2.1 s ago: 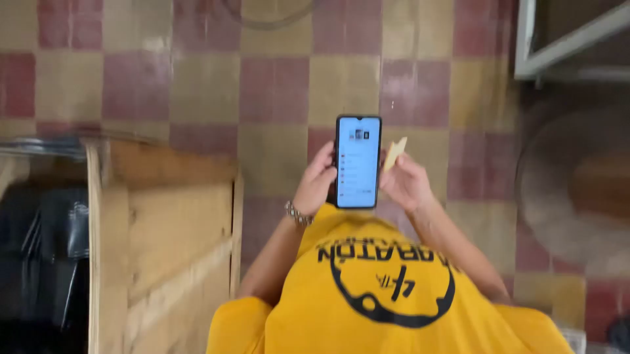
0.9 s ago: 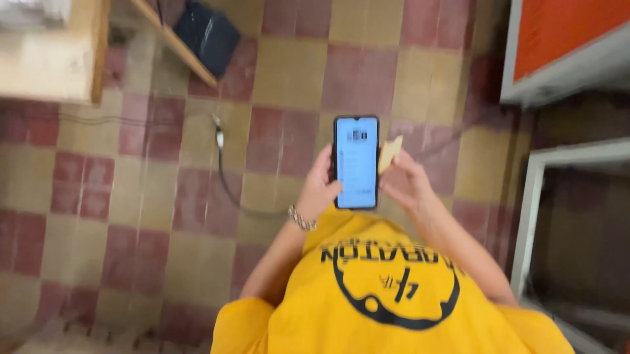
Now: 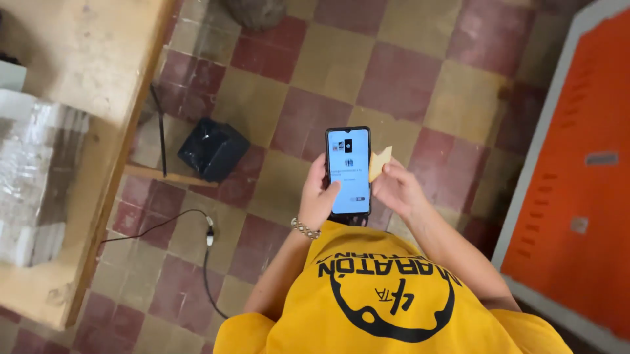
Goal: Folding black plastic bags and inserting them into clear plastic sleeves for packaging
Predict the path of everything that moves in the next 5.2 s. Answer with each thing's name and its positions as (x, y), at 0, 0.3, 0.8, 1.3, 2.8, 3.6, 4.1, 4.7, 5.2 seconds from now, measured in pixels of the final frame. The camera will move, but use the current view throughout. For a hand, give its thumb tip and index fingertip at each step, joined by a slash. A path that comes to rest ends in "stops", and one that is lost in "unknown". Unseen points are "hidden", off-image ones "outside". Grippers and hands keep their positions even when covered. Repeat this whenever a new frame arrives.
black smartphone: (348, 171) (338, 57) outside outside outside outside stops
bitten cracker: (379, 162) (364, 26) outside outside hidden hidden hidden hidden hidden
left hand: (338, 182)/(329, 151) (321, 57)/(319, 37) outside outside outside outside outside outside outside
right hand: (377, 169)/(369, 154) (363, 34)/(353, 20) outside outside outside outside outside outside outside

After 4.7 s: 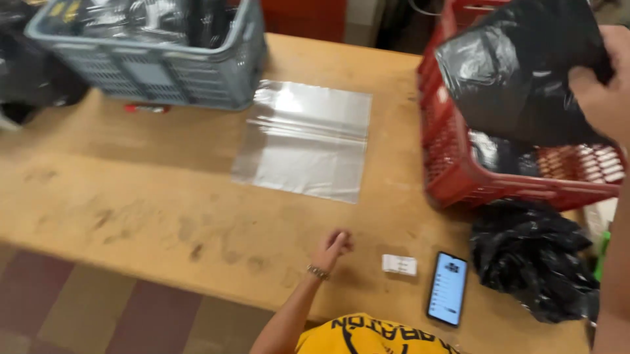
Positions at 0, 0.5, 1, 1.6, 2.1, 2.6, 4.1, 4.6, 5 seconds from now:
small pile of folded black bags: (527, 74) (228, 231) (198, 234) (196, 204) (196, 204) (196, 204) (196, 231) (199, 227) (201, 223)
left hand: (344, 233)/(350, 235) (194, 226)/(203, 220) (206, 247)/(187, 228) (336, 180)/(336, 159) (474, 131)/(467, 127) (494, 137)/(478, 124) (220, 231)/(204, 213) (483, 197)/(493, 175) (499, 179)/(501, 175)
right hand: (575, 64)/(575, 36) (223, 287)/(214, 286) (227, 299)/(214, 274) (476, 179)/(483, 166) (520, 167)/(526, 179) (529, 173)/(528, 183) (338, 163)/(333, 154) (529, 154)/(547, 162) (519, 150)/(536, 168)

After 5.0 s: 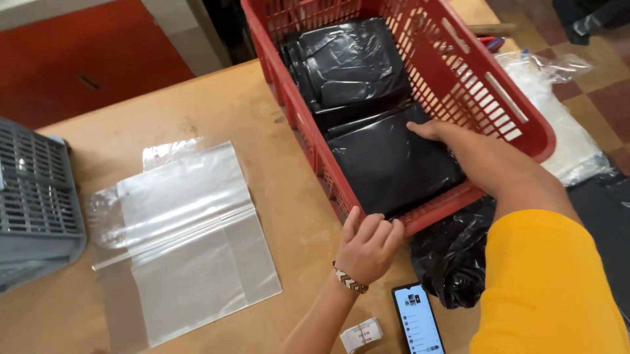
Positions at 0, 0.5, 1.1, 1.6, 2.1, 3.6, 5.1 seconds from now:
large stack of folded black bags: (394, 162) (395, 158) (401, 150) (340, 229) outside outside outside
left hand: (399, 233)/(398, 222) (393, 229)/(398, 218) (402, 234)/(403, 223) (430, 290)/(416, 248) outside outside outside
right hand: (407, 124)/(431, 128) (399, 125)/(433, 127) (403, 136)/(414, 119) unknown

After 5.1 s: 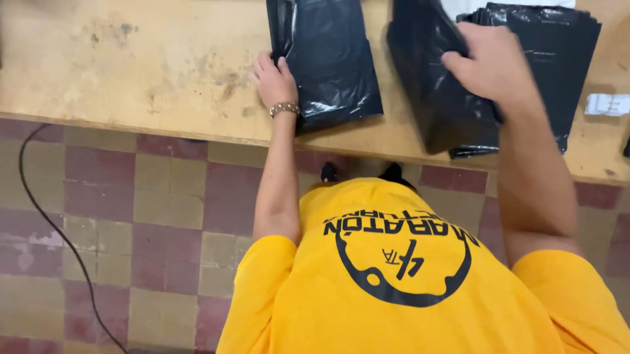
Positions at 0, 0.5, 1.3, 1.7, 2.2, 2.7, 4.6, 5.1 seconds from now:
small pile of folded black bags: (325, 61) (328, 78) (320, 49) (322, 59) (322, 59) (322, 59) (339, 67) (341, 61)
left hand: (279, 60)/(272, 55) (285, 68)/(285, 72) (342, 98)/(328, 65) (466, 142)/(457, 130) (454, 134)/(446, 133) (454, 124)/(449, 116) (295, 97)/(288, 94) (308, 103)/(304, 104)
right hand: (450, 56)/(461, 56) (362, 38)/(359, 32) (379, 91)/(386, 69) (569, 142)/(573, 142) (554, 138)/(563, 143) (558, 136)/(574, 140) unknown

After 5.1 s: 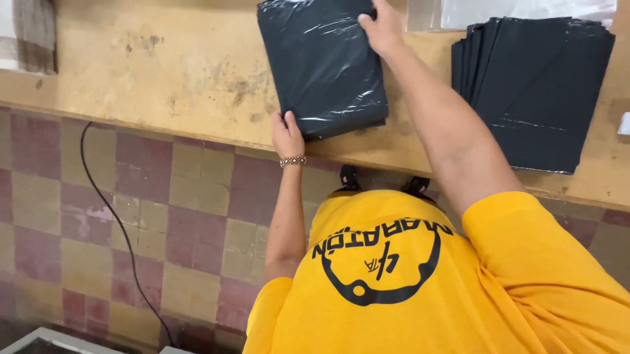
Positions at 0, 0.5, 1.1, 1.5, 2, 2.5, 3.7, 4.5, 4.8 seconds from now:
small pile of folded black bags: (325, 71) (302, 65) stops
folded black bag pack: hidden hidden (517, 104) (509, 125) (490, 126) (329, 86) (303, 82) (293, 66) (264, 84)
left hand: (288, 113)/(287, 113) (315, 131)/(303, 125) (441, 159)/(426, 146) (442, 164)/(435, 163) (453, 115)/(433, 100) (270, 67)/(263, 64) (276, 141)/(263, 126) (321, 111)/(319, 98) (267, 139)/(275, 128)
right hand: (361, 14)/(366, 6) (440, 69)/(436, 52) (538, 164)/(558, 157) (558, 155)/(552, 164) (520, 153)/(536, 137) (386, 76)/(398, 72) (357, 117)/(363, 91) (350, 69)/(350, 89) (282, 51)/(286, 44)

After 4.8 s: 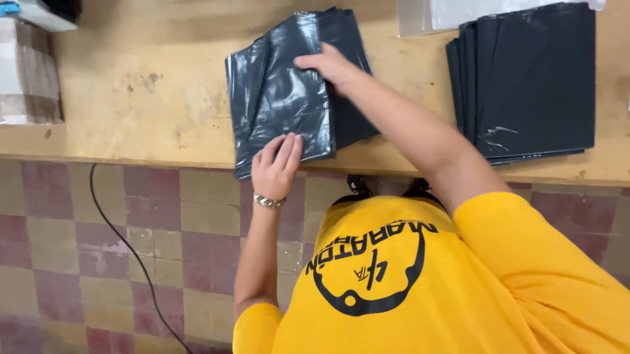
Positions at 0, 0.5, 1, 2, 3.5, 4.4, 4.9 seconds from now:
small pile of folded black bags: (349, 84) (349, 84) (319, 80) (234, 89) (308, 59) stops
large stack of folded black bags: (527, 84) (527, 84) (527, 84) (527, 84) (505, 94) (541, 89) (541, 89)
folded black bag pack: (281, 96) (224, 105) (222, 103) hidden hidden hidden hidden
clear plastic sleeve: (463, 13) (463, 13) (463, 13) (463, 13) (463, 13) outside outside
left hand: (293, 148)/(299, 136) (267, 163)/(261, 139) (295, 121)/(289, 118) (199, 115)/(195, 110) (446, 21)/(452, 4) outside outside
right hand: (295, 63)/(296, 55) (296, 60)/(298, 47) (331, 75)/(334, 71) (242, 71)/(255, 69) (529, 132)/(539, 135) outside outside

